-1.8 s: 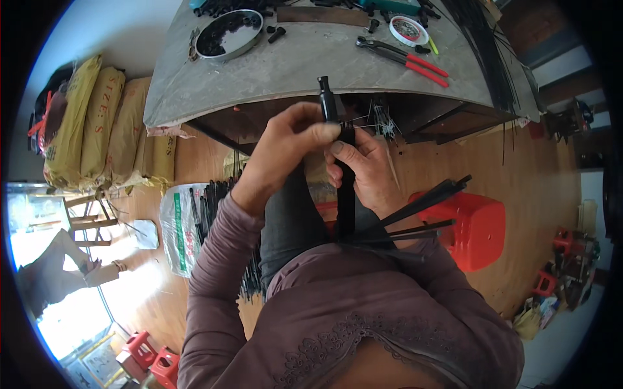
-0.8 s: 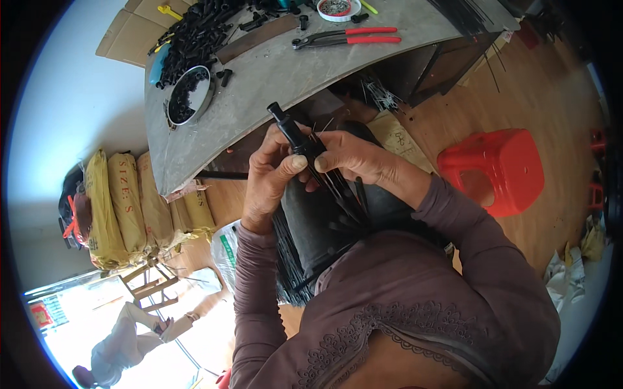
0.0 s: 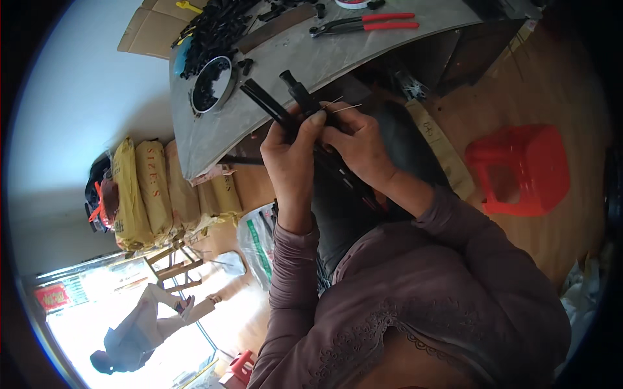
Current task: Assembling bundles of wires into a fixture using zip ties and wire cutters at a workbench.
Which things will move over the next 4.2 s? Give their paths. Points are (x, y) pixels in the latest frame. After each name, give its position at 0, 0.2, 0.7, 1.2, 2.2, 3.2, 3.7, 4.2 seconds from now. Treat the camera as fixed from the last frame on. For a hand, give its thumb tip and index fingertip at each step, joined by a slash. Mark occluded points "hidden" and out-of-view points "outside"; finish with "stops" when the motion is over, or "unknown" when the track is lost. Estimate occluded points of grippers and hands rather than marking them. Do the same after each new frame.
bundle of black ribs wired to a plastic sleeve: (326, 156) (320, 157) (332, 162) (322, 166) (321, 161) (312, 157) (308, 153) (313, 153)
left hand: (315, 116)/(302, 103) (309, 121)/(300, 109) (322, 135)/(308, 119) (304, 140)/(294, 125) (304, 130)/(307, 117) (288, 125)/(305, 114) (278, 124)/(304, 114) (284, 123)/(304, 117)
right hand: (319, 130)/(314, 108) (317, 134)/(317, 109) (331, 142)/(336, 147) (318, 149)/(325, 152) (318, 145)/(328, 135) (304, 140)/(303, 115) (318, 116)/(321, 100) (325, 126)/(326, 124)

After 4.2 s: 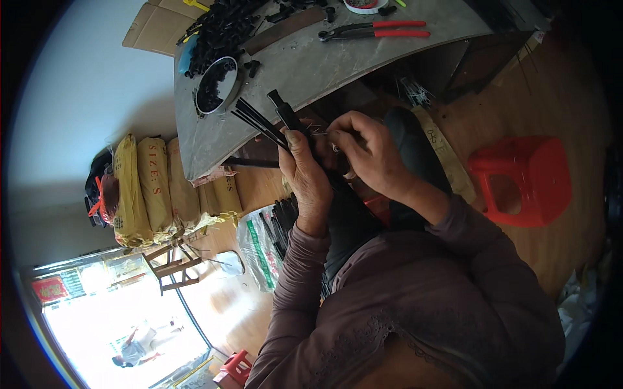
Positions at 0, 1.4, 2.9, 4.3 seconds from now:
bundle of black ribs wired to a plastic sleeve: (318, 161) (318, 168) (316, 180) (325, 186)
red-handled wire cutters: (373, 30) (376, 36) (387, 159) (395, 185)
left hand: (289, 130)/(310, 124) (285, 130)/(310, 134) (286, 156)/(319, 150) (294, 158)/(336, 151)
right hand: (331, 134)/(332, 131) (380, 60)/(391, 52) (404, 185)/(400, 171) (391, 204)/(396, 216)

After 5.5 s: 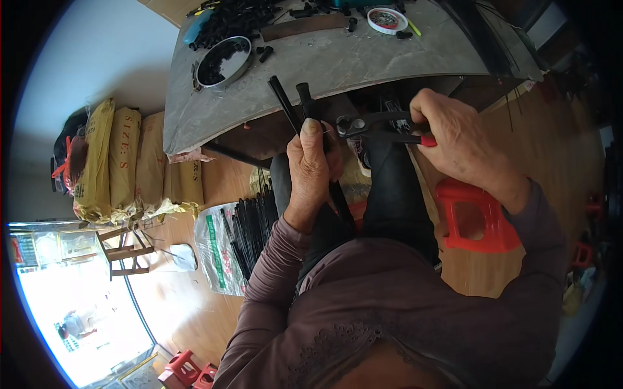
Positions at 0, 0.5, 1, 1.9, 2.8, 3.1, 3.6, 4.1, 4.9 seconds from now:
bundle of black ribs wired to a plastic sleeve: (325, 170) (334, 169) (327, 168) (337, 163) (329, 167) (331, 169) (327, 172) (331, 174) (327, 177)
red-handled wire cutters: (401, 127) (395, 153) (391, 128) (394, 163) (395, 162) (394, 183) (398, 184) (401, 180) (390, 183)
left hand: (305, 118)/(333, 140) (317, 124)/(344, 145) (314, 120)/(332, 137) (334, 107)/(346, 124) (304, 126)/(336, 134) (307, 125)/(338, 134) (311, 131)/(340, 137) (318, 132)/(342, 137) (301, 122)/(340, 141)
right hand: (419, 131)/(427, 116) (394, 161)/(397, 142) (412, 135)/(406, 119) (396, 190)/(387, 166) (419, 194)/(410, 175) (411, 206)/(410, 205) (417, 189)/(415, 211) (417, 195)/(414, 194) (385, 203)/(375, 205)

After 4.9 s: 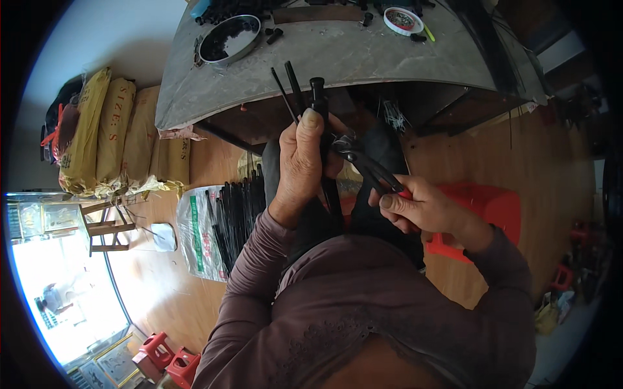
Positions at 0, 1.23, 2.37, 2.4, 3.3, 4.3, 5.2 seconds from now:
bundle of black ribs wired to a plastic sleeve: (325, 170) (321, 152) (320, 139) (320, 139) (322, 152) (320, 170) (328, 157)
red-handled wire cutters: (387, 183) (416, 45) (398, 16) (398, 14) (411, 4) (361, 103) (367, 106)
left hand: (306, 110)/(342, 135) (307, 96)/(339, 120) (310, 92)/(335, 110) (311, 92)/(335, 110) (312, 104)/(337, 118) (297, 119)/(331, 110) (312, 104)/(340, 99)
right hand: (381, 203)/(369, 204) (417, 54)/(420, 43) (400, 24)/(407, 21) (399, 23)/(407, 20) (407, 12)/(411, 15) (336, 109)/(330, 119) (343, 114)/(337, 125)

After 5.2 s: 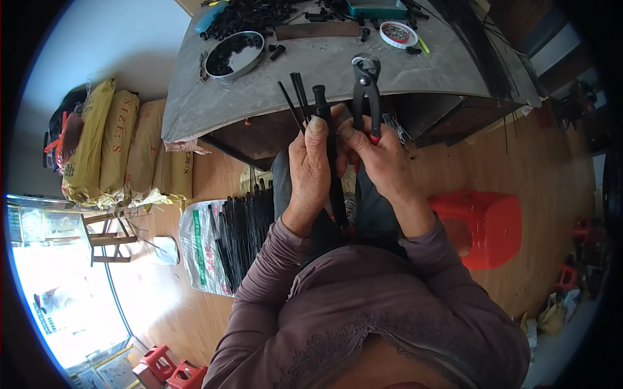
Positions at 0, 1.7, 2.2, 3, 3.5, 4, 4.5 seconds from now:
bundle of black ribs wired to a plastic sleeve: (332, 167) (326, 159) (329, 163) (326, 170) (328, 171) (328, 154) (273, 101)
red-handled wire cutters: (367, 119) (384, 183) (393, 185) (392, 181) (402, 170) (379, 126) (381, 64)
left hand: (316, 117)/(341, 112) (307, 112)/(347, 141) (305, 110)/(345, 138) (303, 113)/(337, 137) (313, 109)/(345, 135) (309, 96)/(331, 113) (262, 51)/(261, 74)
right hand: (345, 126)/(339, 138) (379, 196)/(366, 198) (385, 194)/(375, 186) (387, 190)/(383, 189) (396, 187)/(395, 187) (376, 141)/(380, 128) (358, 83)/(370, 67)

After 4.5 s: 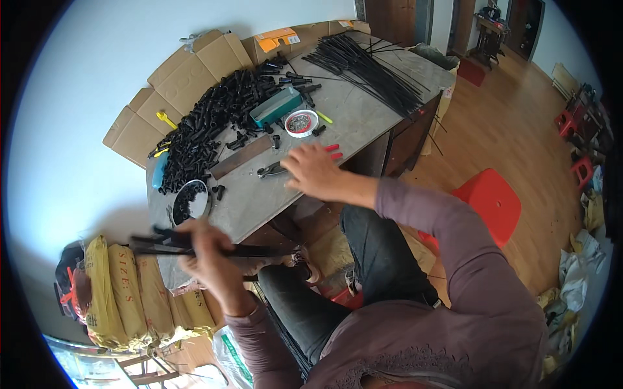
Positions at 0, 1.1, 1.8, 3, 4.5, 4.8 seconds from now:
bundle of black ribs wired to a plastic sleeve: (222, 250) (289, 271) (298, 278) (288, 268) stops
left hand: (198, 220)/(206, 234) (279, 248)/(273, 238) (272, 251)/(281, 261) (191, 218)/(188, 217) (244, 237)/(258, 231) (243, 237)/(256, 231)
right hand: (288, 187)/(290, 168) (285, 257)/(287, 246) (285, 269)/(290, 264) (277, 259)/(274, 255) stops

